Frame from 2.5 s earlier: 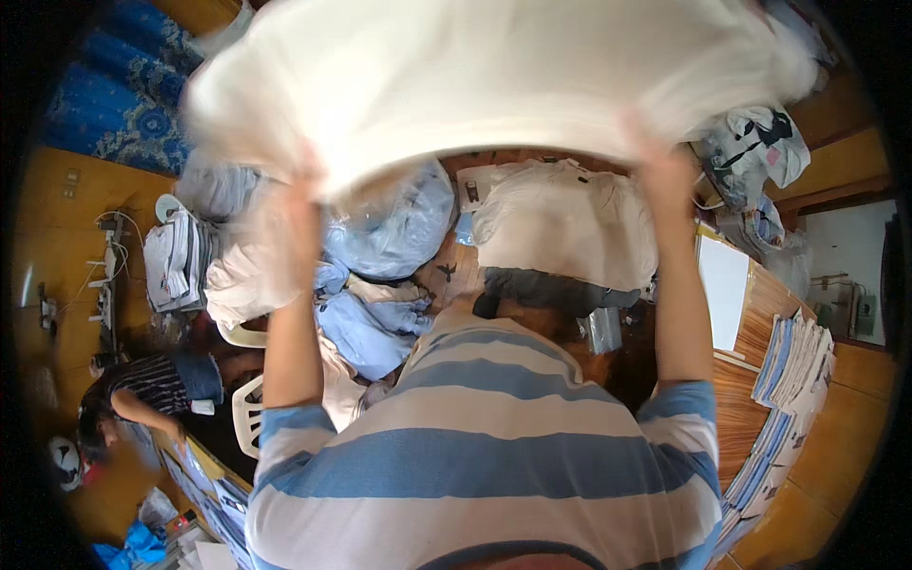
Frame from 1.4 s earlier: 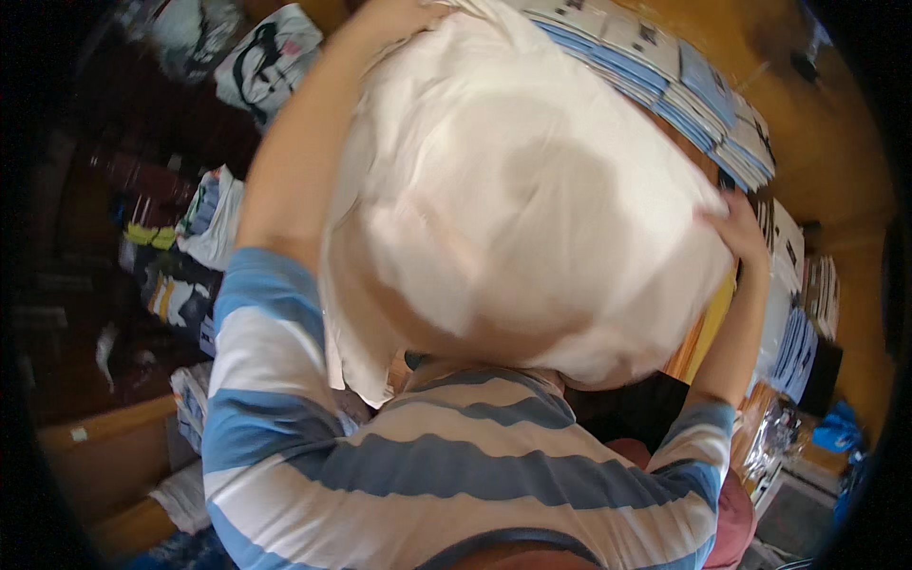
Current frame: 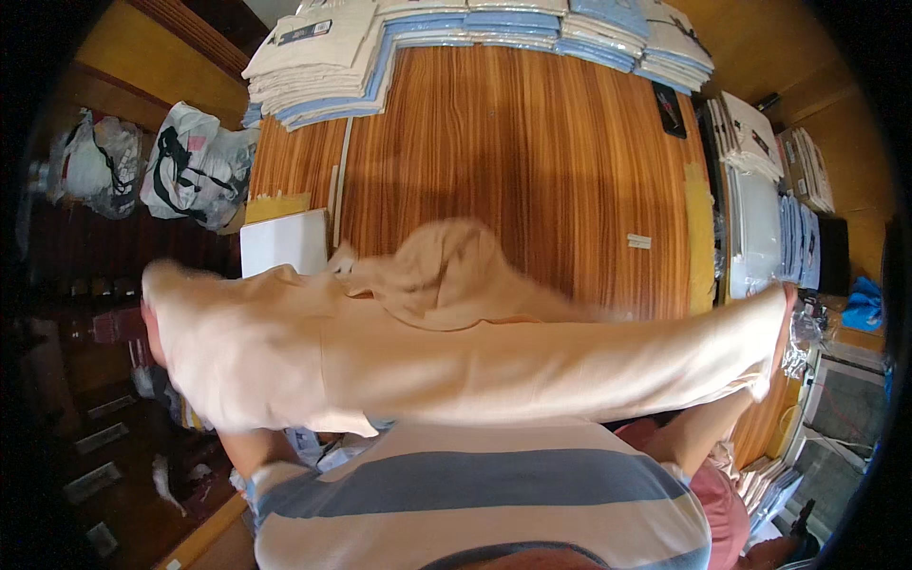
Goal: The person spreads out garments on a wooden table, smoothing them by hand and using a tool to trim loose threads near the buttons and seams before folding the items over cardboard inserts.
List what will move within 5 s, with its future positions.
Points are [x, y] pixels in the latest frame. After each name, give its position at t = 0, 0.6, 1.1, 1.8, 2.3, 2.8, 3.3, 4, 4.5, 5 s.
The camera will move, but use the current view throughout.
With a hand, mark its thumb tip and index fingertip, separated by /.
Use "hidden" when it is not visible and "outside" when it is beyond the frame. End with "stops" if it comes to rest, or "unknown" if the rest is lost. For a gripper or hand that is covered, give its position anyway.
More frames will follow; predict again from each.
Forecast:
cream buttoned shirt: [456, 342] outside [543, 210] [556, 227] [549, 218] [540, 211] stops

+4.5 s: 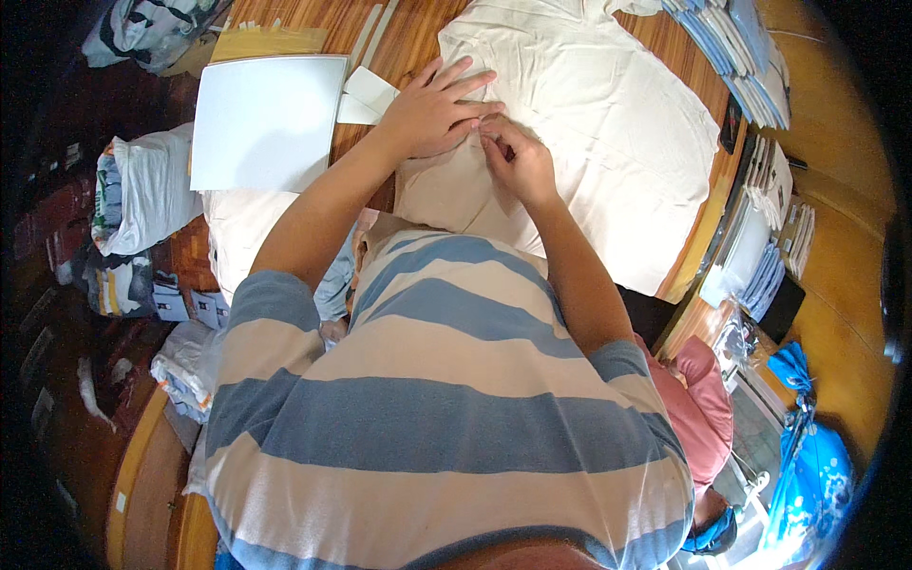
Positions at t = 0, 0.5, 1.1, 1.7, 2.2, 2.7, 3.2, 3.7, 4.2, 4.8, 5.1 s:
left hand: [476, 121]/[501, 107] [477, 118]/[500, 105] [478, 119]/[492, 105] [479, 119]/[501, 104] [557, 200]/[571, 188] [623, 297]/[626, 293] [568, 288]/[565, 285] [485, 273]/[483, 275] [361, 304]/[354, 311] [390, 340]/[381, 344] [395, 362]/[387, 368]
right hand: [486, 140]/[486, 128] [490, 141]/[495, 131] [489, 132]/[492, 128] [523, 214]/[528, 209] [619, 322]/[623, 315] [624, 303]/[635, 301] [570, 296]/[584, 276] [505, 289]/[509, 269] [589, 234]/[587, 229] [720, 122]/[727, 131] [717, 110]/[722, 114]

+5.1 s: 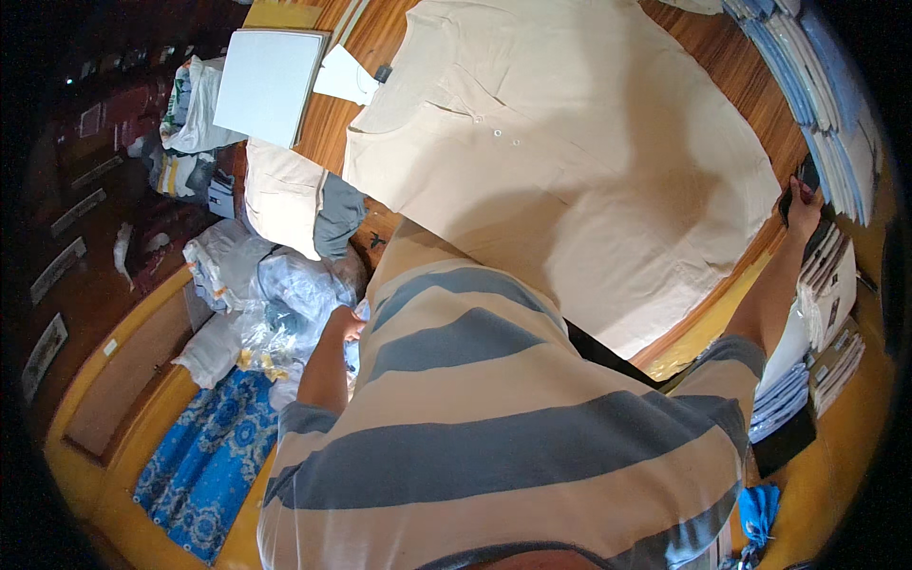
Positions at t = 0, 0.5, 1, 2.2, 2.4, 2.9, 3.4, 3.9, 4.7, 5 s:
red-handled thread snips: [804, 188] [625, 127] [532, 122] [515, 107] [511, 112] [475, 112] [471, 115] [490, 106] [567, 149] [582, 154]
left hand: [362, 321]/[355, 324] [446, 130]/[452, 112] [465, 117]/[470, 106] [461, 111]/[456, 106] [462, 105]/[458, 99] [461, 99]/[460, 93] [464, 100]/[462, 93] [444, 131]/[439, 127] [489, 144]/[493, 132] [482, 132]/[485, 124]
right hand: [789, 174]/[794, 182] [613, 136]/[627, 118] [533, 139]/[540, 117] [529, 128]/[539, 106] [524, 132]/[531, 112] [497, 127]/[505, 112] [491, 129]/[501, 117] [499, 111]/[509, 92] [572, 144]/[587, 126] [582, 147]/[595, 131]

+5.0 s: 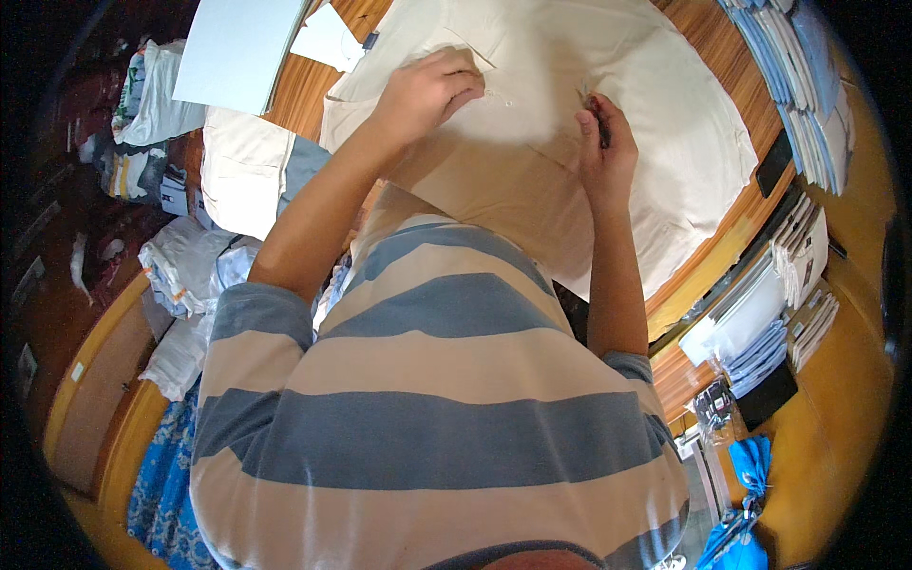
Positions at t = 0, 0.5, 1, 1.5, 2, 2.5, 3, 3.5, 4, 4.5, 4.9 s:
red-handled thread snips: [594, 115] [560, 101] [545, 102] [556, 100] [557, 99] [504, 88] [561, 92] [576, 102] [578, 114] [522, 113] [521, 116]
left hand: [478, 94]/[481, 86] [475, 93]/[475, 85] [472, 92]/[479, 83] [466, 86]/[477, 80] [467, 82]/[470, 76] [478, 79]/[480, 70] [330, 265]/[329, 261] [500, 107]/[501, 97] [489, 93]/[489, 86] [496, 99]/[495, 94] [499, 129]/[498, 126]
right hand: [580, 112]/[593, 97] [548, 108]/[560, 92] [537, 113]/[548, 95] [548, 113]/[558, 96] [545, 113]/[557, 97] [502, 107]/[514, 94] [550, 111]/[567, 96] [559, 108]/[576, 97] [560, 109]/[579, 96] [508, 120]/[529, 107] [509, 121]/[528, 110]

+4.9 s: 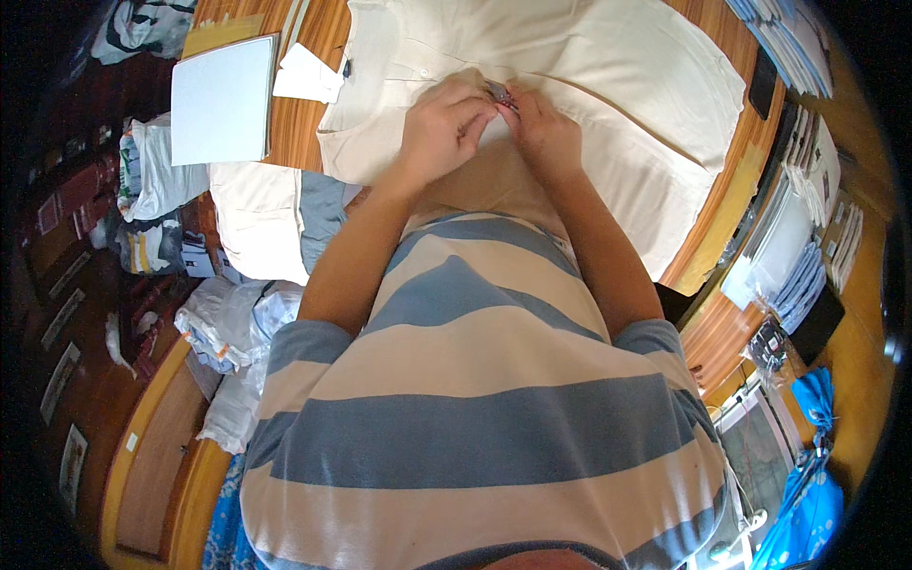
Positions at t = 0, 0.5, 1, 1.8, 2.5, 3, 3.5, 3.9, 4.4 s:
red-handled thread snips: [503, 97] [740, 115] [760, 85] stops
left hand: [490, 118]/[488, 114] [368, 305]/[367, 293] outside [233, 413]/[245, 409] [411, 129]/[408, 122] [405, 137]/[412, 129] [407, 135]/[410, 126] [410, 110]/[405, 98] [455, 154]/[465, 147]
right hand: [497, 108]/[512, 92] [725, 98]/[732, 105] [736, 88]/[755, 94] [581, 168]/[606, 147] [473, 108]/[476, 103] [447, 110]/[450, 103] [464, 85]/[462, 85] [545, 121]/[540, 110] [500, 153]/[500, 139]

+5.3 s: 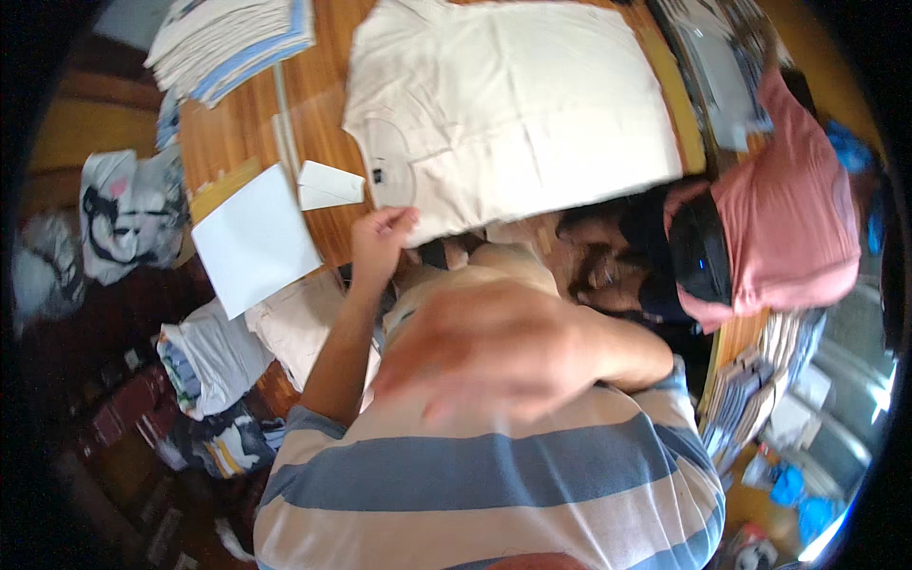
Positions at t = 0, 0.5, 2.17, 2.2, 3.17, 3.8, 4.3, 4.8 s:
cream buttoned shirt: [506, 114] [516, 121] [489, 95] stops
left hand: [414, 213]/[415, 212] [457, 145]/[450, 144] [439, 168]/[434, 136] [443, 166]/[439, 132] [448, 168]/[442, 130] [308, 216]/[265, 191] [316, 218]/[265, 191] [303, 169]/[274, 152]
right hand: [443, 406]/[398, 392] [473, 516]/[432, 552] [458, 149]/[458, 142] [459, 149]/[459, 142] [473, 150]/[474, 135] [302, 123]/[306, 117] [300, 111]/[311, 97] [309, 107]/[302, 99]

